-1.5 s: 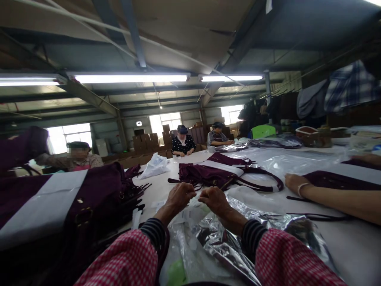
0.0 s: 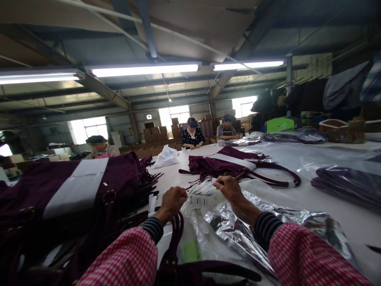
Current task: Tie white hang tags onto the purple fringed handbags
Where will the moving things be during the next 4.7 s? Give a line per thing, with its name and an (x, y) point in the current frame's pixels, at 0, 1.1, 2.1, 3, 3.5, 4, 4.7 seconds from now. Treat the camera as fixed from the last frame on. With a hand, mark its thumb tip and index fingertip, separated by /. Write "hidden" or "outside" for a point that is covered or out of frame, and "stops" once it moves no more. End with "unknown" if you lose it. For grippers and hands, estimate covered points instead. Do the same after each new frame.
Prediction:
white barcode hang tag with string: (200, 201) (203, 202) (207, 200) (212, 207) (175, 220) outside hidden
left hand: (183, 200)/(187, 199) (195, 192)/(197, 194) (199, 196)/(201, 201) (196, 200)/(198, 202) (141, 192)/(146, 197) outside outside
right hand: (214, 184)/(215, 187) (214, 185)/(215, 189) (215, 195)/(215, 198) (213, 194)/(214, 197) (171, 192)/(169, 188) outside outside

